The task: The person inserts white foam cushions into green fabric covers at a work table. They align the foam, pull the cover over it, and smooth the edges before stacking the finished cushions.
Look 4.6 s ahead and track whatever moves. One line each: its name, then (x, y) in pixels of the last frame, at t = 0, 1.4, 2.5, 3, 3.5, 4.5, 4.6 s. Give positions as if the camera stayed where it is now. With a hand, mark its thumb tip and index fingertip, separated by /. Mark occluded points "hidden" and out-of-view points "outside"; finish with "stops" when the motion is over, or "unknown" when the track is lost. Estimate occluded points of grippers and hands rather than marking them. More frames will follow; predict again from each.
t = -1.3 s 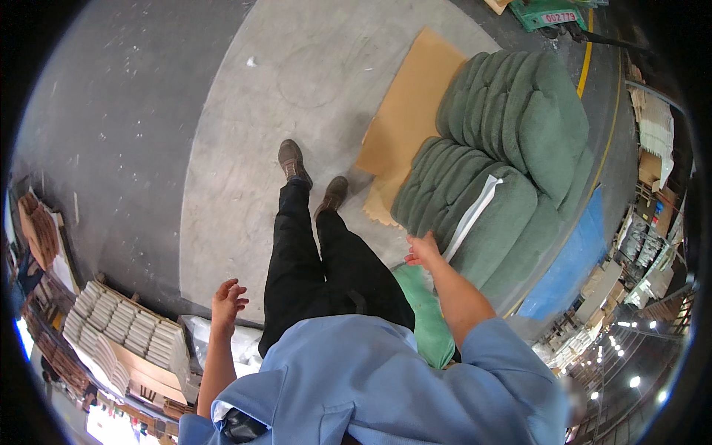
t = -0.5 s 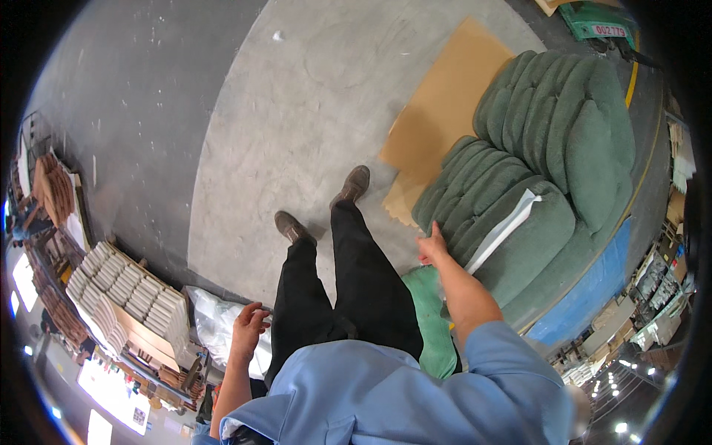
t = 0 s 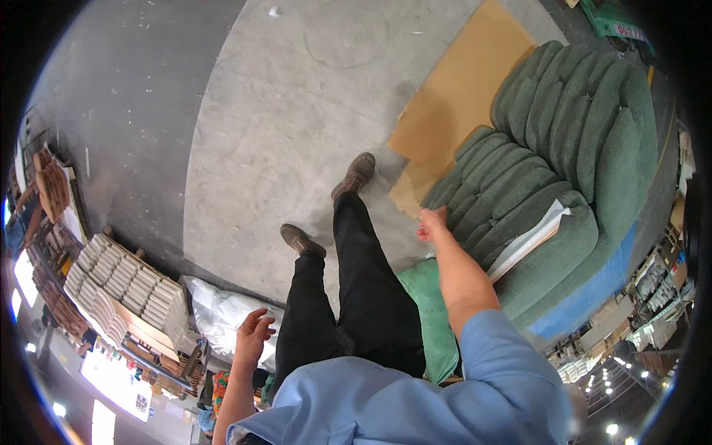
left hand: (267, 319)/(267, 310) (236, 277)/(241, 270) outside outside unknown
right hand: (418, 210)/(444, 204) (385, 246)/(389, 241) (242, 360)/(245, 355) (228, 357)/(224, 353) (265, 377)/(264, 369) (282, 439)/(283, 431) (282, 441)/(283, 434)

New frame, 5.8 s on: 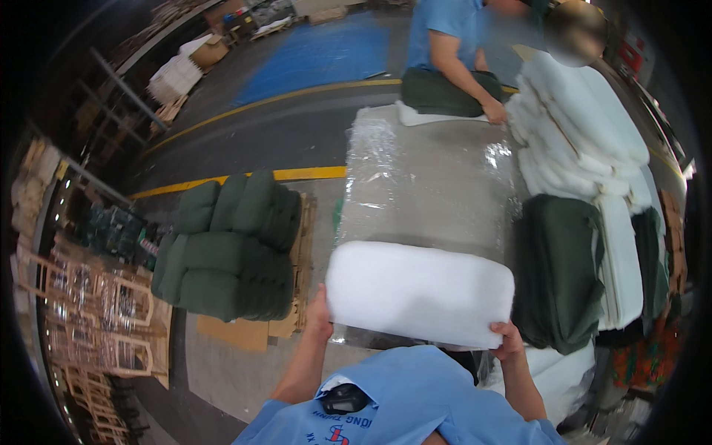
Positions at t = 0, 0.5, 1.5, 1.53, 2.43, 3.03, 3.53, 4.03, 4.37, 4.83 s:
white foam cushion: (419, 294) (411, 294) (416, 295) (413, 295) (408, 292) (421, 288) (435, 301) (426, 312) (424, 319) (428, 318)
left hand: (322, 283)/(335, 283) (314, 299)/(326, 305) (330, 308)/(341, 312) (332, 309)/(344, 314) (324, 282)/(325, 281) (324, 257)/(339, 264) (372, 257)/(368, 242) (413, 329)/(421, 307) stops
right hand: (492, 326)/(483, 309) (499, 303)/(501, 300) (499, 299)/(495, 302) (498, 300)/(494, 303) (503, 274)/(500, 277) (529, 282)/(507, 277) (520, 293)/(505, 298) (448, 328)/(456, 309) (504, 285)/(496, 296) (489, 281)/(485, 278)

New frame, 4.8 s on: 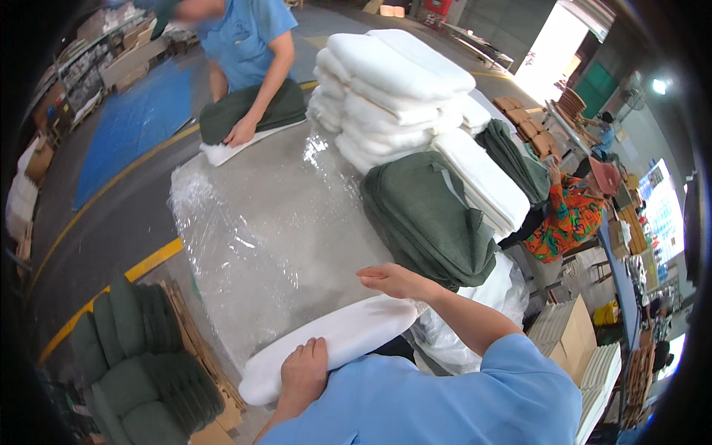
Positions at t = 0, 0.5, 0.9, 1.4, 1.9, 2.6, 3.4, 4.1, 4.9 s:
white foam cushion: (332, 343) (325, 336) (321, 335) (313, 343) (317, 340) (332, 329) (342, 330) (272, 351) (272, 351)
green fabric cover: (432, 212) (432, 212) (432, 212) (432, 212) (432, 212) (442, 208) (406, 221) (317, 267) (352, 268)
left hand: (321, 359)/(320, 342) (318, 363)/(310, 334) (314, 361)/(305, 334) (316, 371)/(313, 342) (312, 368)/(308, 341) (306, 342)/(305, 332) (313, 353)/(320, 334) (242, 293)/(243, 285) (310, 312)/(316, 290)
right hand: (362, 278)/(358, 277) (622, 356)/(604, 325) (624, 321)/(614, 296) (620, 288)/(611, 272) (411, 156)/(410, 160) (399, 188)/(398, 191) (366, 221)/(364, 211) (380, 238)/(369, 227) (401, 231)/(395, 226)

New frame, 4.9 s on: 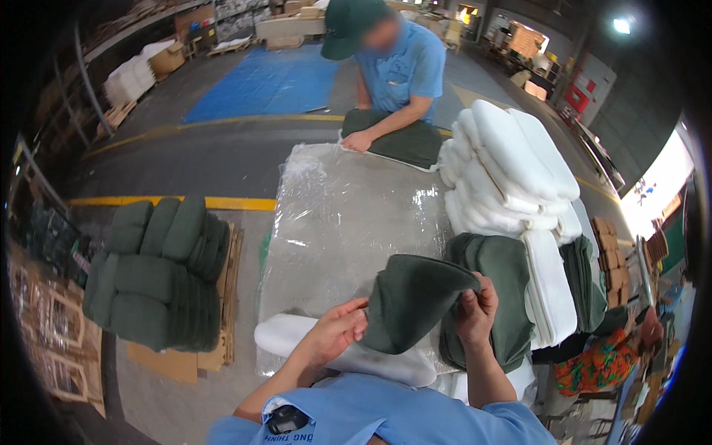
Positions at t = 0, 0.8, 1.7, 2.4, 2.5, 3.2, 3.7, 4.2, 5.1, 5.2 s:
green fabric cover: (413, 298) (397, 317) (349, 367) (298, 374) (299, 373) (256, 356) (272, 329) (302, 324) (323, 320) (323, 318)
left hand: (360, 313)/(374, 300) (359, 320)/(392, 309) (351, 316)/(375, 312) (308, 299)/(322, 319) (305, 300)/(321, 314) (280, 329)/(294, 326) (262, 322)/(272, 327) (277, 335)/(277, 307) (290, 336)/(291, 311) (290, 339)/(289, 316)
right hand: (466, 289)/(464, 283) (461, 282)/(456, 276) (477, 281)/(466, 289) (347, 314)/(345, 320) (344, 313)/(342, 318) (300, 311)/(303, 310) (277, 293)/(278, 296) (307, 289)/(306, 283) (429, 335)/(422, 322) (425, 333)/(420, 320)

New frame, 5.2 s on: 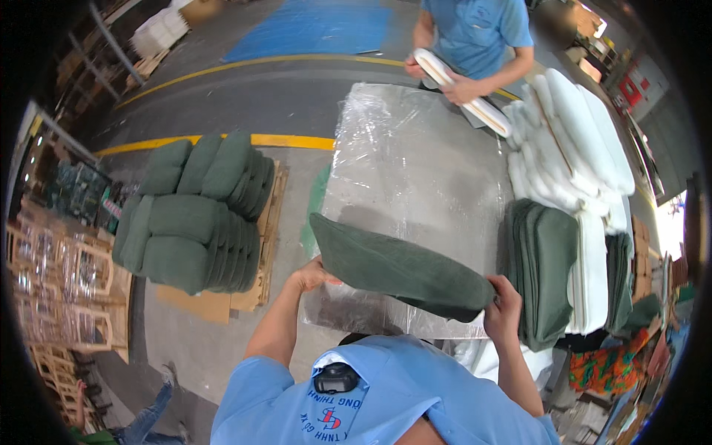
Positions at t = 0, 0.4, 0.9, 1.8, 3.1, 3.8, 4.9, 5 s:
green fabric cover: (398, 270) (400, 273) (365, 313) (419, 351) (387, 365) (395, 333) stops
left hand: (342, 286)/(341, 261) (339, 283)/(340, 264) (295, 322)/(302, 313) (390, 359)/(397, 349) (422, 342)/(425, 346) (424, 305)/(435, 304) (433, 341)/(430, 335) (434, 344)/(428, 333)
right hand: (488, 297)/(486, 282) (484, 297)/(486, 285) (453, 330)/(455, 315) (454, 349)/(443, 346) (409, 349)/(409, 353) (427, 343)/(425, 339) (407, 346)/(412, 351) (410, 345)/(417, 353)

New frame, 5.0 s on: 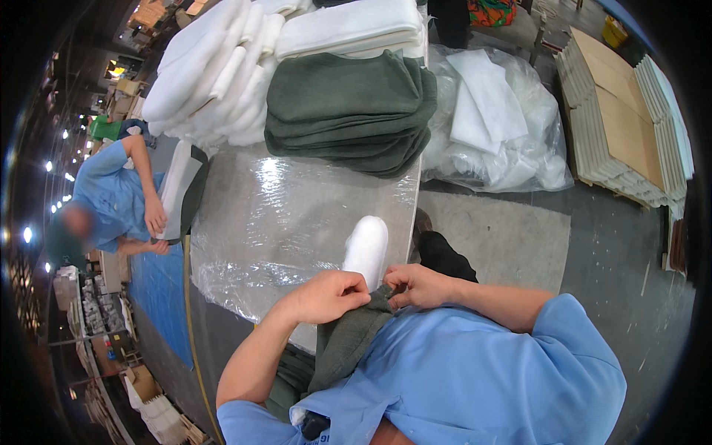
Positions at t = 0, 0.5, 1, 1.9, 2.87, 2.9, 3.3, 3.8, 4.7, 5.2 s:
white foam cushion: (365, 254) (365, 254) (365, 254) (368, 242) (387, 234) (388, 236) (329, 314) (343, 311) (398, 281) (386, 283)
green fabric cover: (348, 339) (345, 346) (346, 337) (329, 322) (356, 276) (357, 281) (374, 286) (385, 292) (411, 299) (404, 312)
left hand: (369, 300)/(361, 299) (385, 304)/(369, 298) (387, 307)/(361, 307) (371, 269)/(359, 258) (383, 223)/(387, 238) (386, 226)/(389, 240) (410, 230)/(400, 241) (432, 231)/(417, 240) (419, 229)/(412, 238) (357, 329)/(353, 333)
right hand: (387, 304)/(401, 294) (382, 311)/(375, 307) (381, 309)/(383, 306) (380, 277)/(385, 265) (387, 233)/(392, 247) (390, 238)/(396, 251) (416, 231)/(413, 246) (431, 226)/(409, 234) (422, 241)/(422, 256) (428, 235)/(431, 249)

